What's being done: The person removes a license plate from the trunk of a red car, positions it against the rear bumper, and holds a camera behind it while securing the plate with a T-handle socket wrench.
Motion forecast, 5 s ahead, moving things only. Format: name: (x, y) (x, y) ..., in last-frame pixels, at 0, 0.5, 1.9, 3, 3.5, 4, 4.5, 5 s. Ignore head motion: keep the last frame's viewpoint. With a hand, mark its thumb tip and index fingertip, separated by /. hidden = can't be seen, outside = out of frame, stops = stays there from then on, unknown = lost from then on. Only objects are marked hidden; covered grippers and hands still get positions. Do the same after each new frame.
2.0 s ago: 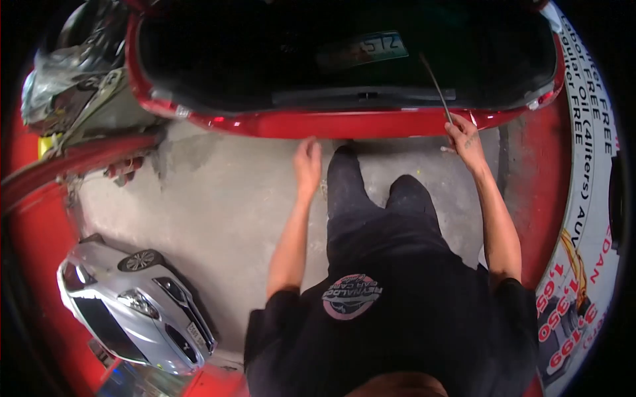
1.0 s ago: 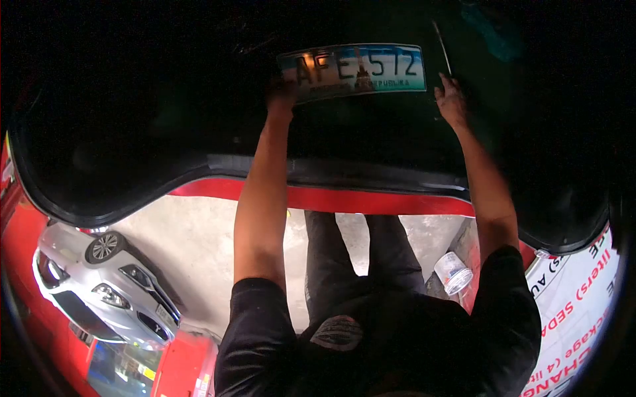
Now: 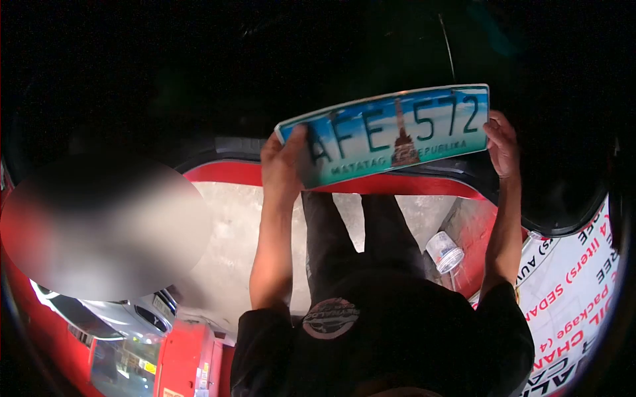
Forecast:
blue-green license plate: (390, 133) (341, 175) (342, 187) (338, 192) (338, 174) (345, 146) (330, 145) (293, 110)
small metal bolt: hidden hidden hidden hidden hidden (485, 315) (477, 343) outside
small metal bolt: hidden hidden hidden hidden hidden (211, 326) (195, 349) (147, 384)
left hand: (305, 131)/(307, 128) (241, 199)/(246, 195) (241, 222)/(247, 216) (247, 241)/(233, 226) (269, 230)/(237, 221) (214, 289)/(187, 308) (199, 330)/(179, 349) (124, 346)/(132, 384)
right hand: (491, 123)/(484, 110) (387, 31)/(385, 23) (424, 157)/(416, 151) (434, 199)/(435, 188) (456, 235)/(466, 230) (485, 298)/(487, 333) (476, 334)/(473, 353) (460, 392)/outside

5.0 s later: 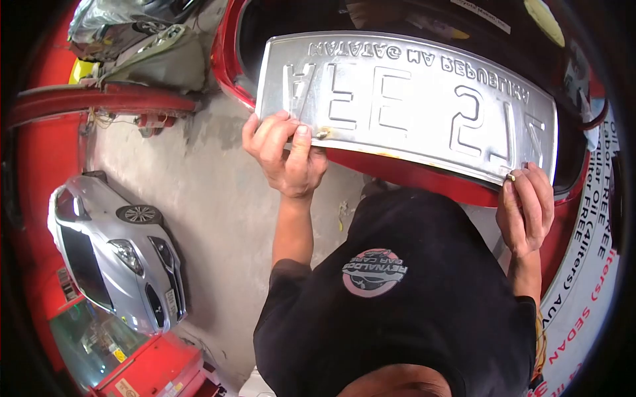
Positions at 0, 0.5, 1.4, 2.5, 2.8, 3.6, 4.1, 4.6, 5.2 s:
blue-green license plate: (409, 102) (424, 102) (453, 117) (480, 162) (474, 161) (460, 165) (404, 180) (460, 365) (479, 355)
small metal bolt: (511, 177) (516, 168) hidden hidden hidden hidden (478, 141) (553, 350) (553, 348)
small metal bolt: (323, 133) (336, 119) hidden hidden hidden hidden hidden hidden hidden
left hand: (308, 124)/(311, 126) (339, 122)/(324, 115) (357, 114)/(350, 110) (443, 138)/(451, 129) (427, 140)/(431, 132) (400, 169)/(393, 151) (232, 192)/(230, 163) (155, 374)/(124, 374) (339, 396)/(346, 378)
right hand: (510, 175)/(511, 179) (517, 171)/(518, 171) (538, 167)/(544, 162) (519, 187)/(523, 182) (510, 167)/(512, 162) unknown

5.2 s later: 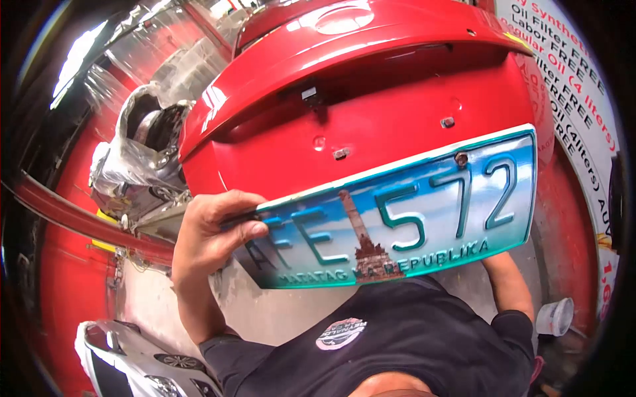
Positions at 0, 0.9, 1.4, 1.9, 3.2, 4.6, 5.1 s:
blue-green license plate: (393, 218) (348, 213) (359, 217) (359, 208) (347, 223) (351, 197) (387, 201)
red trunk lid: (363, 104) (352, 138) (359, 137) stops
small metal bolt: (461, 159) (411, 167) (432, 174) (423, 147) (458, 203) (450, 146) (456, 144)
small metal bolt: hidden hidden hidden hidden (274, 229) (271, 214) (318, 203)
left hand: (268, 227)/(264, 206) (271, 210)/(271, 197) (271, 214)/(271, 197) (287, 207)/(290, 186) (265, 225)/(256, 214) (261, 215)/(236, 201) (290, 202)/(284, 182)
right hand: (443, 206)/(440, 184) (433, 251)/(425, 237) (495, 217)/(493, 195) (484, 187)/(479, 172) (496, 214)/(487, 192) (491, 174)/(472, 157) (498, 190)/(492, 176)

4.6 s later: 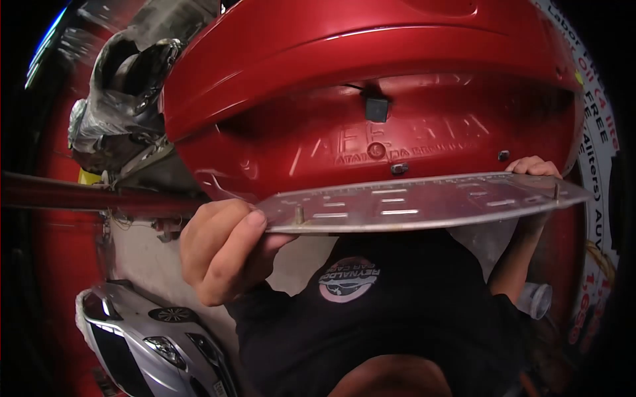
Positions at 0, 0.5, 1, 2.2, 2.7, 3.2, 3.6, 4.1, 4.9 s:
blue-green license plate: (417, 202) (437, 194) (439, 184) (442, 185) (441, 182) (441, 181) (440, 179) (439, 180) (441, 175)
small black backup camera: (376, 109) (376, 109) (376, 109) (404, 115) (406, 113) (407, 112) (399, 118) (371, 124) (371, 140)
small metal bolt: (555, 193) (531, 157) (523, 141) (518, 143) (516, 143) (515, 142) (517, 140) (518, 139) (523, 132)
small metal bolt: (299, 214) (350, 182) (369, 157) (362, 159) (361, 160) (360, 158) (360, 156) (359, 154) hidden
left hand: (294, 233)/(253, 216) (317, 186)/(311, 157) (330, 169)/(322, 136) (366, 127)/(379, 102) (372, 120)/(388, 95) (380, 123)/(384, 94) (375, 129)/(376, 100) (350, 139)/(348, 110) (356, 157)/(354, 127)
right hand: (546, 195)/(530, 166) (537, 200)/(532, 181) (539, 196)/(531, 184) (537, 197)/(530, 184) (538, 196)/(530, 185) (538, 196)/(530, 183) (539, 197)/(531, 184) (540, 194)/(533, 183) (540, 192)/(535, 178)

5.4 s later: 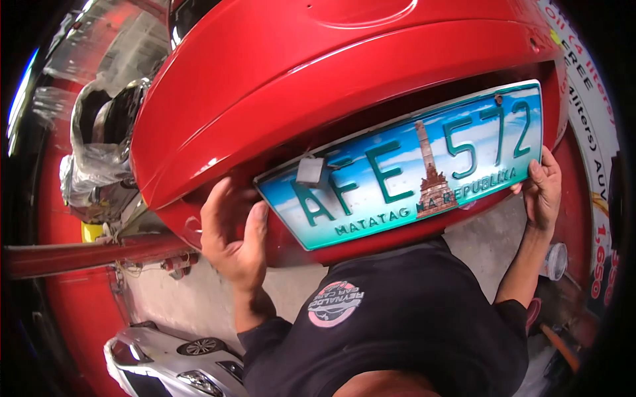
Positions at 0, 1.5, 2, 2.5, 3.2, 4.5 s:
blue-green license plate: (413, 169) (428, 164) (424, 162) (411, 165) (407, 165) (402, 167)
small metal bolt: (499, 99) (499, 103) (493, 100) (483, 108) (485, 89) (476, 90)
left hand: (258, 203)/(224, 176) (304, 228)/(262, 191) (299, 226)/(270, 202) (293, 219)/(267, 198) (292, 218)/(265, 197) (286, 215)/(263, 196)
right hand: (533, 156)/(524, 145) (527, 159)/(530, 132) (524, 149)/(529, 130) (517, 130)/(525, 111) (495, 107)/(496, 91) (485, 105)/(488, 93)

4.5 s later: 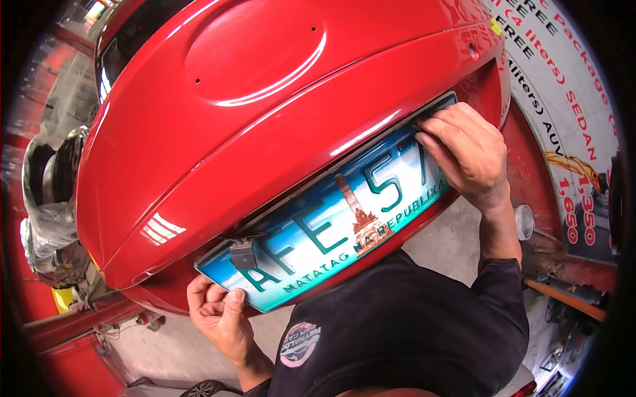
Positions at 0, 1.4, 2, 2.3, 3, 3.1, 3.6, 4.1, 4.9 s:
blue-green license plate: (343, 208) (343, 207) (344, 208) (343, 209) (321, 241) (315, 246) (288, 271) (286, 271) (277, 268)
small black backup camera: (243, 256) (243, 256) (243, 256) (243, 256) (243, 256) (244, 259) (238, 234) (242, 235) (239, 229)
small metal bolt: (416, 124) (418, 126) (419, 128) (420, 124) (393, 157) (393, 157) hidden hidden hidden
left hand: (237, 286)/(210, 270) (237, 287)/(209, 270) (238, 288)/(211, 271) (237, 290)/(210, 271) (232, 298)/(209, 268) (228, 299)/(208, 269) (230, 302)/(207, 269) (238, 305)/(212, 272) (237, 294)/(200, 265)
right hand: (427, 131)/(430, 121) (428, 133)/(431, 121) (424, 136)/(432, 121) (421, 134)/(437, 125) (294, 261)/(279, 261) (280, 275)/(262, 273) (275, 236)/(235, 243) (270, 243)/(246, 245) (272, 236)/(240, 238)

